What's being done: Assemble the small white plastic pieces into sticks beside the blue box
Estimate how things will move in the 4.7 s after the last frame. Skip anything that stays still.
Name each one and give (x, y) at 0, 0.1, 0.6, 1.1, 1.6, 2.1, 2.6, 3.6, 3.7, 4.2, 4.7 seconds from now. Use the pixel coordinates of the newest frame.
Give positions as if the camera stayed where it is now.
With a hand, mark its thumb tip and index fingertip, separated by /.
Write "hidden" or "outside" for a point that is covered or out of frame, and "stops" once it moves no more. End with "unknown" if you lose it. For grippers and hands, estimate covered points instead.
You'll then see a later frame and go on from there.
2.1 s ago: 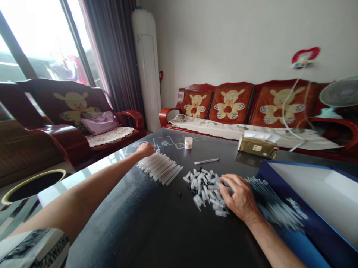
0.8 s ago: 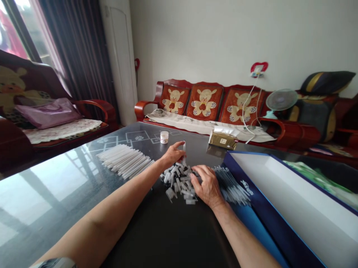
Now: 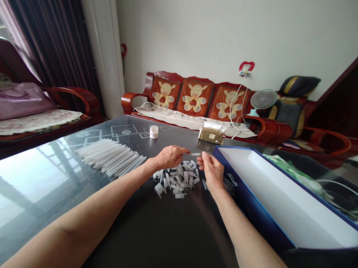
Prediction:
translucent white pen barrel: (189, 154) (188, 155) (175, 158) (174, 158) (173, 158) (173, 159) (170, 158) (166, 153) (167, 153) (166, 147) (169, 144)
left hand: (181, 156)/(190, 153) (185, 157)/(189, 154) (191, 159)/(187, 160) (190, 159)/(186, 160) (190, 160)/(186, 160) (190, 160)/(186, 161) (188, 159)/(183, 160) (185, 157)/(181, 158) (186, 158)/(181, 159) (180, 150)/(184, 149) (177, 131)/(175, 128)
right hand: (204, 152)/(201, 155) (201, 153)/(199, 157) (194, 156)/(193, 157) (194, 155)/(192, 160) (195, 155)/(193, 160) (193, 158)/(193, 158) (195, 159)/(194, 158) (202, 158)/(201, 157) (198, 160)/(198, 154) (204, 162)/(202, 163) (209, 165)/(210, 166)

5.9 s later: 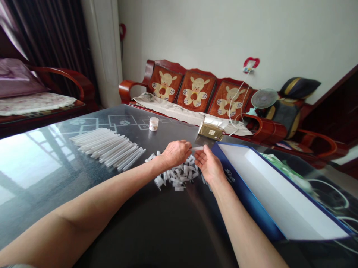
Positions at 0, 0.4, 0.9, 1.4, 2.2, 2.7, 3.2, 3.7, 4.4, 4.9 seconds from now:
translucent white pen barrel: (191, 150) (190, 152) (183, 147) (178, 144) (168, 141) (132, 160) (136, 188) (157, 182) (158, 177) (159, 176)
left hand: (190, 151)/(189, 150) (191, 153)/(190, 155) (187, 145)/(186, 151) (183, 143)/(181, 148) (172, 142)/(173, 141) (126, 161)/(136, 159) (141, 176)/(151, 175) (153, 173)/(157, 171) (154, 173)/(162, 169) (161, 177)/(167, 169)
right hand: (204, 144)/(202, 149) (201, 146)/(201, 151) (220, 146)/(217, 145) (193, 159)/(192, 156) (194, 159)/(191, 159) (193, 160)/(189, 157) (163, 187)/(157, 177) (172, 182)/(163, 172) (168, 178)/(165, 177) (167, 176)/(165, 175)

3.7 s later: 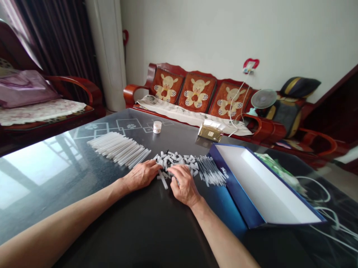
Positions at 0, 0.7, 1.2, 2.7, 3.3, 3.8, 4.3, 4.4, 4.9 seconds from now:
translucent white pen barrel: (163, 179) (163, 174) (164, 174) (163, 167) (163, 166) (161, 166) (151, 165) (155, 167) (161, 164)
thin pen refill: hidden hidden hidden hidden hidden (204, 156) (200, 157) (193, 158) (184, 163)
left hand: (159, 171)/(162, 170) (160, 171)/(167, 167) (165, 174)/(171, 167) (178, 169)/(177, 167) (178, 169)/(179, 165) (176, 169)/(176, 169) (164, 159)/(164, 159) (166, 162)/(166, 162) (172, 161)/(172, 162)
right hand: (175, 178)/(167, 170) (171, 175)/(169, 174) (171, 173)/(169, 173) (207, 166)/(205, 166) (203, 167)/(204, 171) (205, 163)/(204, 158) (202, 164)/(200, 160) (196, 166)/(194, 161) (189, 167)/(186, 163)

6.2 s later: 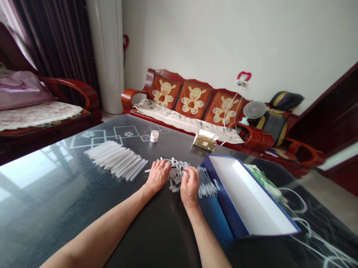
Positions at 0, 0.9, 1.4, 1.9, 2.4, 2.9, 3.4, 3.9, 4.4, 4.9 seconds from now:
thin pen refill: (183, 170) (200, 167) (191, 168) (188, 167) hidden hidden hidden hidden hidden hidden
left hand: (168, 168)/(171, 165) (174, 168)/(173, 166) (175, 171)/(176, 168) (175, 171)/(174, 171) (174, 172)/(180, 166) (171, 168)/(176, 162) (173, 168)/(176, 163) (175, 171)/(178, 166) (175, 171)/(178, 168) (176, 172)/(180, 169)
right hand: (186, 172)/(184, 169) (198, 166)/(195, 164) (191, 168)/(188, 167) (191, 167)/(190, 164) (187, 167)/(187, 167) (183, 172)/(181, 167) (177, 176)/(176, 173) (182, 169)/(182, 166) (181, 170)/(180, 167) (181, 171)/(179, 168)

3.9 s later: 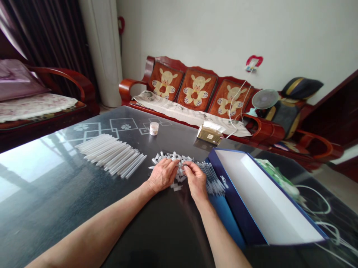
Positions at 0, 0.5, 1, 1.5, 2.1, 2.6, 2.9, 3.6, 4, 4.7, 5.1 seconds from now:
left hand: (177, 168)/(180, 162) (177, 168)/(180, 164) (178, 169)/(182, 166) (178, 169)/(182, 165) (178, 171)/(183, 166) (180, 173)/(184, 169) (179, 173)/(183, 170) stops
right hand: (185, 166)/(185, 163) (183, 167)/(183, 163) (183, 167)/(181, 164) (182, 169)/(182, 164) (185, 169)/(183, 167) (186, 170)/(183, 172) stops

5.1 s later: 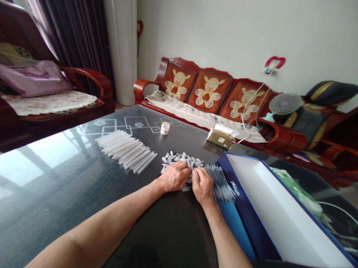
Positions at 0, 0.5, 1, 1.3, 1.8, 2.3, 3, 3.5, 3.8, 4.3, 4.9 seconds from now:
translucent white pen barrel: (178, 167) (188, 162) (171, 150) (173, 161) (174, 162) (176, 162) (180, 165) stops
left hand: (190, 175)/(193, 173) (185, 162)/(186, 163) (174, 152)/(176, 145) (178, 160)/(183, 152) (183, 163)/(185, 158) (185, 166)/(188, 161) (187, 170)/(191, 164) (186, 170)/(189, 167) (187, 169)/(189, 167) (189, 170)/(190, 167) (188, 169)/(187, 168)
right hand: (195, 172)/(192, 174) (208, 170)/(203, 170) (188, 181)/(186, 180) (183, 178)/(185, 181) (183, 176)/(184, 180) (196, 168)/(197, 162) (199, 167)/(199, 164) (195, 169)/(196, 165) (196, 167)/(195, 165) (199, 166)/(196, 174) (196, 170)/(195, 169)

